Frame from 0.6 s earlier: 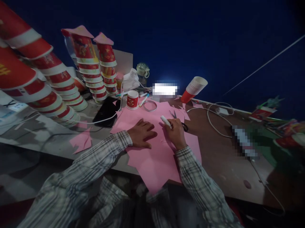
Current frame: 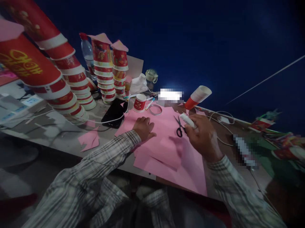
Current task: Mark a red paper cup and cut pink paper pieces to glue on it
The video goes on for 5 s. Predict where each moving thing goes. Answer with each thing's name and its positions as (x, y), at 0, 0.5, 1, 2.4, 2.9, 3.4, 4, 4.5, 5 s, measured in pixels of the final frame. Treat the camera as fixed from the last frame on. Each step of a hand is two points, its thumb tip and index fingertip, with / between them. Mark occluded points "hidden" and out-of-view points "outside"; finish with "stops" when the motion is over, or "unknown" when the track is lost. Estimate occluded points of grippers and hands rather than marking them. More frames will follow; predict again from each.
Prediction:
white glue stick: (188, 120) (173, 147) (184, 125) hidden hidden hidden (171, 118) (168, 113) (165, 109)
white marker pen: (150, 103) (150, 103) (150, 103) (150, 103) (156, 101) (163, 99) (177, 119) (166, 111) (156, 110)
large pink paper sheet: (163, 141) (164, 151) (170, 150) (163, 152) stops
left hand: (156, 135)/(151, 127) (156, 134)/(155, 129) (158, 143)/(157, 135) (158, 141)/(159, 133) stops
right hand: (182, 126)/(181, 120) (175, 150)/(170, 147) (184, 128)/(182, 127) (164, 109)/(162, 107) (147, 109)/(146, 108) (164, 99)/(164, 99) (175, 121)/(175, 122) (166, 119)/(164, 117) (156, 110)/(155, 109)

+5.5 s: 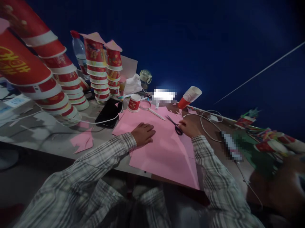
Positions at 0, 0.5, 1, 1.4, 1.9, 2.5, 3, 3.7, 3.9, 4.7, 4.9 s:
black-handled scissors: (176, 127) (176, 125) (177, 125) (167, 128) (168, 127) (178, 124) (176, 125) (177, 123) stops
left hand: (153, 140)/(155, 132) (152, 137)/(153, 134) (151, 131)/(153, 130) (147, 127)/(149, 121) (147, 127)/(147, 123) (146, 126)/(147, 125) (148, 125)/(148, 125) (158, 109)/(158, 106) (158, 108)/(158, 105) (152, 109)/(150, 105) (152, 105)/(150, 102)
right hand: (179, 125)/(177, 123) (178, 128)/(176, 124) (176, 127)/(175, 124) (165, 131)/(165, 128) (165, 131)/(164, 127) (175, 127)/(174, 124) (177, 127)/(175, 124) (174, 127)/(172, 125) stops

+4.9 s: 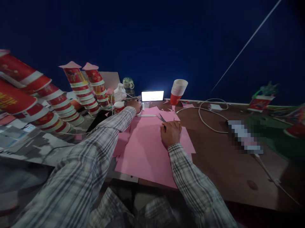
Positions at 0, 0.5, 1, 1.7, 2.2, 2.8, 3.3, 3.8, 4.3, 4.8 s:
white marker pen: (147, 115) (147, 115) (147, 115) (151, 116) (152, 129) (158, 131) (157, 133) (152, 136) (148, 138) (142, 139)
black-handled scissors: (163, 120) (163, 120) (163, 120) (164, 120) (169, 125) stops
metal ring: (135, 110) (135, 110) (135, 110) (135, 110) (135, 110) (135, 110) (144, 133) (145, 135) (145, 135) (139, 138)
left hand: (141, 109)/(140, 106) (136, 105)/(135, 100) (139, 107)/(134, 103) (147, 116)/(145, 115) (155, 125)/(153, 127) (131, 113)/(133, 114) (138, 137)/(139, 137) (135, 148)/(133, 128) (132, 144)/(135, 131) (131, 144)/(135, 131)
right hand: (162, 126)/(161, 125) (161, 126)/(161, 125) (161, 126)/(160, 125) (162, 126)/(161, 125) (159, 129)/(155, 117) (154, 129)/(154, 123) (152, 131)/(152, 124) (144, 144)/(146, 127) (141, 144)/(142, 128) (136, 146)/(135, 130)

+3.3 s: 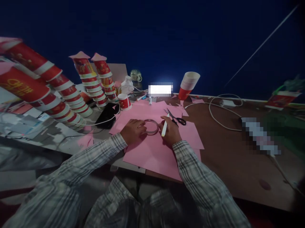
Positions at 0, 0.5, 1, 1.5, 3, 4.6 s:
white marker pen: (165, 127) (156, 129) (149, 129) (142, 130) stops
metal ring: (151, 127) (148, 127) (144, 127) (137, 128) stops
left hand: (145, 130)/(146, 130) (142, 140)/(140, 121) (139, 137)/(141, 125) (138, 137)/(141, 125) (133, 127)/(139, 117) (133, 126)/(139, 116)
right hand: (159, 125)/(160, 117) (151, 138)/(153, 120) (148, 137)/(149, 122) (143, 139)/(143, 123) (144, 140)/(144, 124) (144, 138)/(146, 121)

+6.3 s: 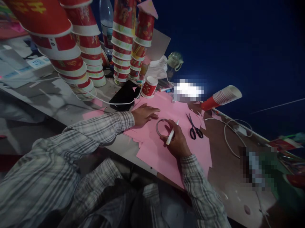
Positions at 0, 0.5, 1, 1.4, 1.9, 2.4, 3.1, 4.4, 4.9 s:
white marker pen: (172, 134) (172, 134) (172, 133) (178, 133) (211, 130) (193, 129) (189, 131) (164, 153) (168, 160)
left hand: (150, 117)/(160, 111) (151, 118)/(160, 111) (160, 135)/(168, 118) (162, 138)/(169, 120) (161, 136)/(168, 122) (161, 134)/(169, 122) (161, 135)/(169, 122) (160, 135)/(170, 122) (165, 135)/(170, 124)
right hand: (161, 136)/(168, 120) (161, 136)/(168, 120) (160, 136)/(168, 119) (168, 133)/(177, 117) (221, 127)/(204, 121) (194, 124)/(187, 123) (184, 126)/(180, 126) (163, 146)/(162, 147) (163, 159)/(164, 151)

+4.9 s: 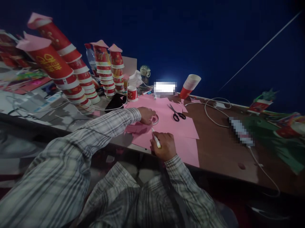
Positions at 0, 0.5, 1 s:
white marker pen: (156, 139) (153, 139) (150, 136)
right hand: (152, 139)/(153, 134) (150, 138)/(148, 132) (146, 134)/(145, 129)

